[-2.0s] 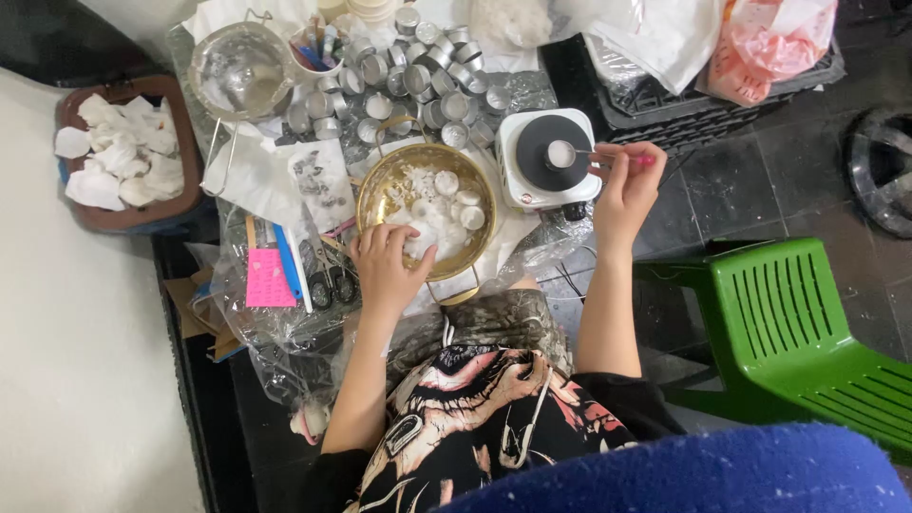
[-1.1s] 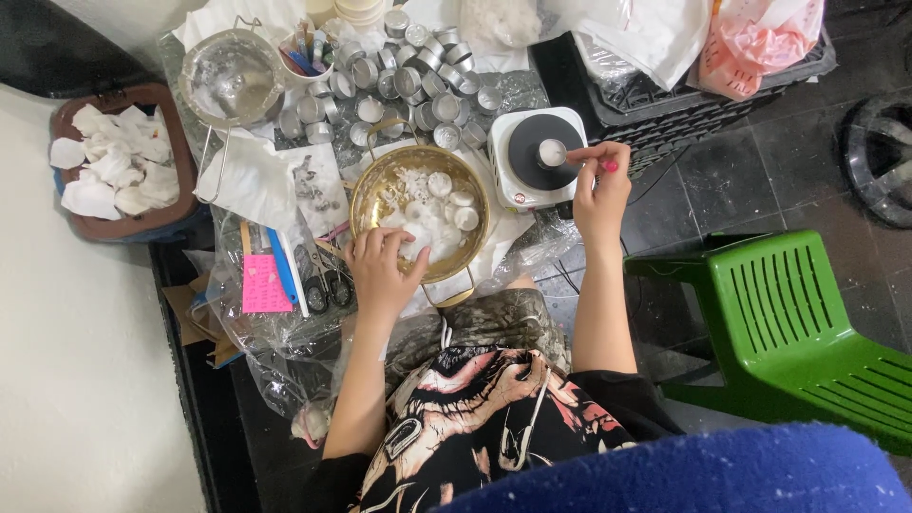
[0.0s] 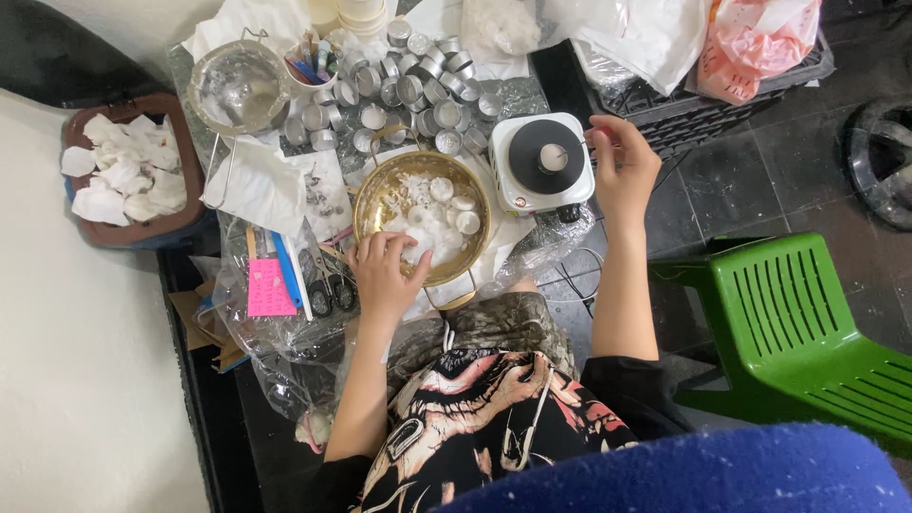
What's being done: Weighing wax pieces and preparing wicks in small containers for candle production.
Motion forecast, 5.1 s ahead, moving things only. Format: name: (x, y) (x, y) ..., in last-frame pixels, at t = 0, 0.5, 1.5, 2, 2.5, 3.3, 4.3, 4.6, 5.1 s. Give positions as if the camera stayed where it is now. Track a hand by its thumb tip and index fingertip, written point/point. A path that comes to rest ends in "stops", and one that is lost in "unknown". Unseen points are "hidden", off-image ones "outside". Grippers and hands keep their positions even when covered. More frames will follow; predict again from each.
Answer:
right hand: (601, 130)/(597, 117) (599, 130)/(596, 123) (590, 139)/(589, 133) (589, 138)/(599, 144) (609, 138)/(608, 130) (600, 141)/(599, 135) (599, 133)/(600, 142) (600, 131)/(600, 135) (602, 134)/(592, 135)

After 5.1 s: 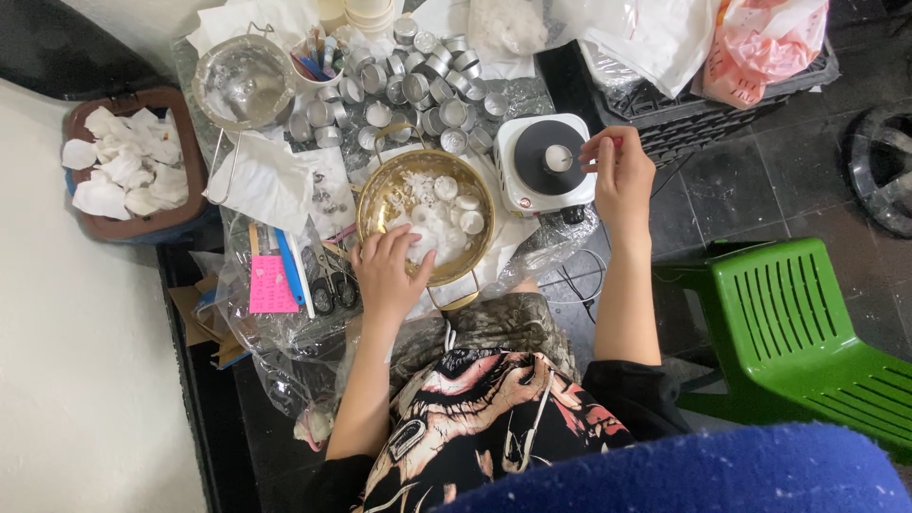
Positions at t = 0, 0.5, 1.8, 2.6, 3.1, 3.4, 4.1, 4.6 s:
pink-handled metal pick: (591, 161) (593, 148) (593, 145) (598, 140) (600, 155) (596, 148) (453, 227) (543, 216)
metal tweezers: (336, 251) (336, 251) (336, 251) (336, 251) (336, 251) (336, 251) (336, 251) (326, 228)
left hand: (433, 254)/(417, 241) (433, 254)/(417, 241) (431, 256)/(416, 243) (432, 256)/(417, 242) (429, 252)/(409, 233) (405, 251)/(389, 239) (335, 263)/(316, 259) (320, 240)/(312, 230)
right hand: (607, 136)/(597, 138) (595, 137)/(592, 147) (607, 138)/(595, 122) (597, 138)/(600, 132) (634, 142)/(629, 138) (637, 153)/(634, 146) (482, 224)/(473, 217) (560, 198)/(553, 190)

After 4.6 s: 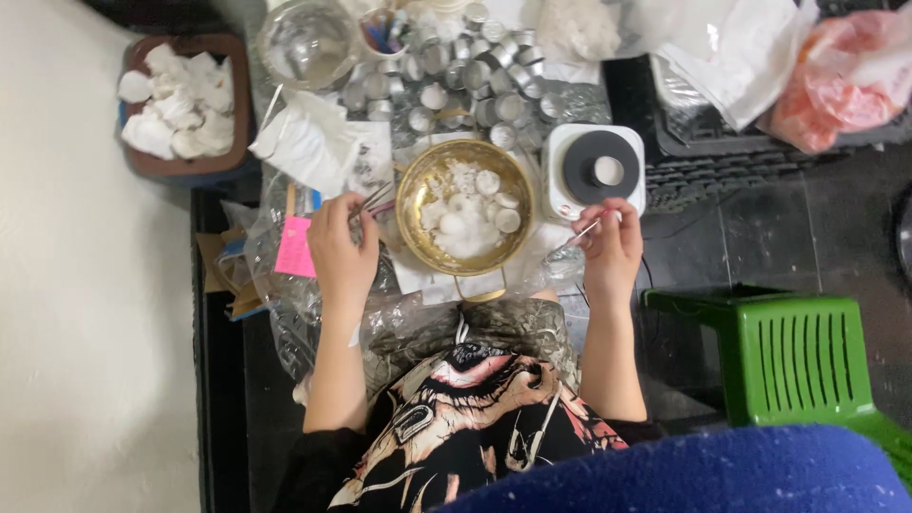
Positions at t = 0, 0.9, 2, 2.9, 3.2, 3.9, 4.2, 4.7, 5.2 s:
pink-handled metal pick: (587, 228) (664, 167) (659, 164) (660, 171) (657, 178) (647, 168) (649, 166) (655, 170) (657, 172)
metal tweezers: (370, 202) (591, 176) hidden hidden hidden hidden hidden hidden hidden
left hand: (365, 212)/(360, 201) (585, 178)/(596, 173) (587, 177)/(588, 175) stops
right hand: (609, 213)/(603, 204) (673, 158)/(673, 155) (663, 155)/(659, 153) (666, 162)/(663, 161) (664, 170)/(662, 168) (654, 159)/(652, 157) (658, 155)/(657, 153) (661, 161)/(659, 162) (669, 163)/(668, 159)

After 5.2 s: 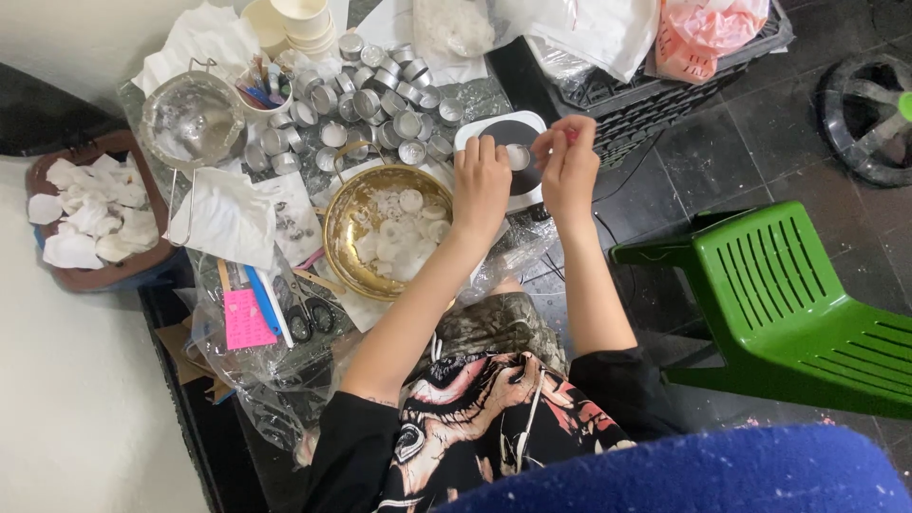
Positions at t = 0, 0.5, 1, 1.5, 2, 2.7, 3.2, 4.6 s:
pink-handled metal pick: (556, 141) (545, 134) (547, 136) (551, 142) (546, 139) (550, 140) (551, 140) (561, 169)
right hand: (564, 129)/(561, 126) (545, 125)/(545, 119) (546, 126)/(546, 125) (550, 130)/(549, 129) (544, 127)/(543, 126) (547, 126)/(546, 128) (550, 129)/(548, 130) (571, 161)/(563, 159)

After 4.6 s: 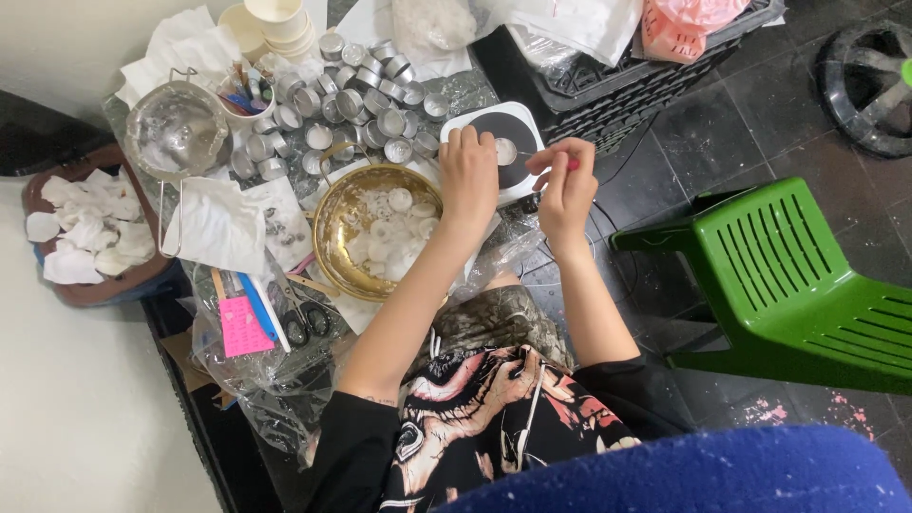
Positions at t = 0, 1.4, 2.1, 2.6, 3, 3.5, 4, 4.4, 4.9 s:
pink-handled metal pick: (551, 160) (540, 132) (541, 144) stops
right hand: (561, 151)/(552, 149) (536, 117)/(534, 123) (541, 130)/(537, 135) (540, 140)/(535, 142) stops

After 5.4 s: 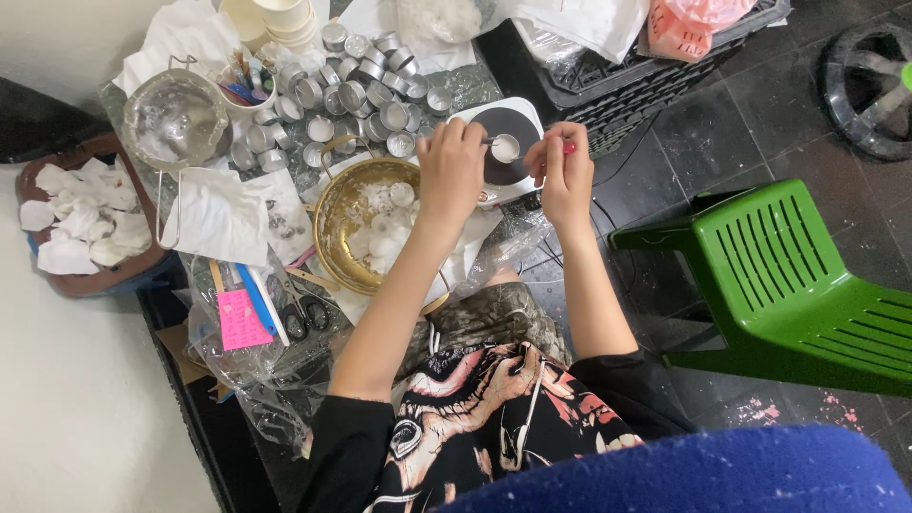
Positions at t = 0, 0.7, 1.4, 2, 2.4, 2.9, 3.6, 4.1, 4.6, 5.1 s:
pink-handled metal pick: (553, 151) (546, 158) (540, 136) (538, 130) (533, 127) (537, 128) (537, 145) (536, 148) stops
metal tweezers: (486, 141) (408, 198) (489, 145) (494, 143) (497, 148) (496, 145) (496, 147) (495, 147) (483, 151) (477, 151)
left hand: (486, 147)/(482, 139) (413, 204)/(407, 196) (485, 151)/(482, 144) (481, 151)/(485, 150) (484, 156)/(488, 156) (483, 151)/(486, 149) (485, 147)/(488, 147) (485, 148)/(488, 150) (480, 156)/(479, 148) (475, 158)/(472, 150)
right hand: (554, 136)/(545, 139) (544, 152)/(555, 148) (535, 128)/(532, 123) (536, 122)/(531, 117) (527, 121)/(522, 119) (534, 121)/(529, 123) (532, 138)/(529, 142) (530, 139)/(525, 143) (535, 140)/(529, 141) (529, 145)/(524, 144)

